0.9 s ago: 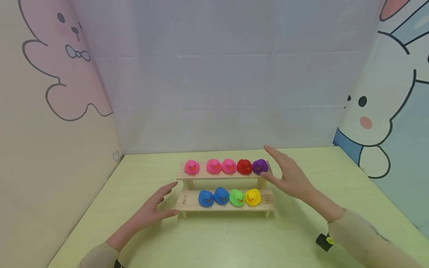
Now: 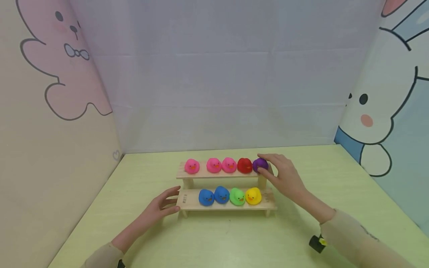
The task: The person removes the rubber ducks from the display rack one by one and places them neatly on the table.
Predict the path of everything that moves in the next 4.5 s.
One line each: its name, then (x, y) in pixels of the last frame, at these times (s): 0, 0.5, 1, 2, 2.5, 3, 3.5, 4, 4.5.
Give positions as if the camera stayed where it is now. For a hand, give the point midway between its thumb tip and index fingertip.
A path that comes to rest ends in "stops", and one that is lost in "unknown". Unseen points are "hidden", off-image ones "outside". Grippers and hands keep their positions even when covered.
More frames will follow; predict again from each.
purple rubber duck: (260, 165) (260, 165) (261, 164) (274, 151) (276, 158) (278, 168) stops
right hand: (258, 164) (258, 163) (257, 164) (275, 151) (278, 156) (279, 165) stops

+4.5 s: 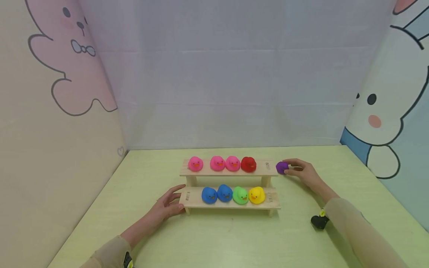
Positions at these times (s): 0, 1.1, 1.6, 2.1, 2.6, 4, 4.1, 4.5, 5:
right hand: (283, 166) (283, 165) (282, 156) (268, 146) (251, 156) (248, 164) stops

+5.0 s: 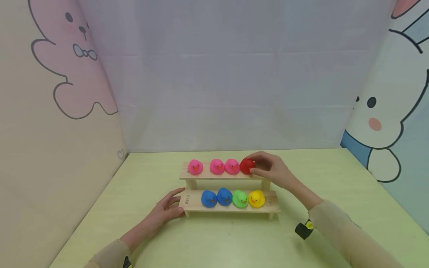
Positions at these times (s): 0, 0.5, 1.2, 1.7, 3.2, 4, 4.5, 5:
red rubber duck: (247, 167) (256, 158) (276, 152) (291, 153) (300, 172) stops
right hand: (248, 166) (257, 158) (276, 151) (292, 153) (302, 169) stops

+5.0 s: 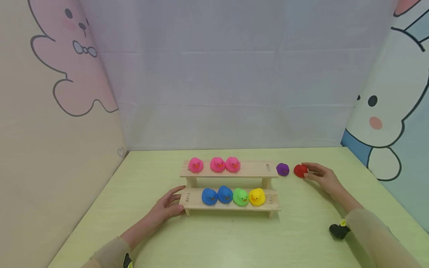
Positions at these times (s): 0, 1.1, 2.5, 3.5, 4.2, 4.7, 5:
right hand: (303, 169) (303, 168) (281, 155) (236, 157) (231, 164) stops

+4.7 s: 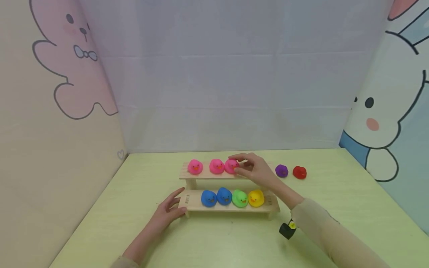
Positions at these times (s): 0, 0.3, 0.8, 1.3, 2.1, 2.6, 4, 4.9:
pink rubber duck: (232, 167) (232, 166) (232, 166) (232, 167) (232, 166) (239, 158) (316, 154) (322, 172)
right hand: (231, 165) (231, 165) (231, 165) (232, 165) (231, 165) (240, 157) (317, 152) (324, 168)

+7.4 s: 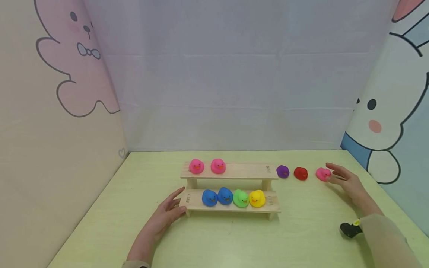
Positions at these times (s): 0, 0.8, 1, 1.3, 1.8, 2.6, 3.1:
right hand: (326, 170) (326, 169) (327, 168) (325, 158) (304, 143) (244, 147) (222, 154)

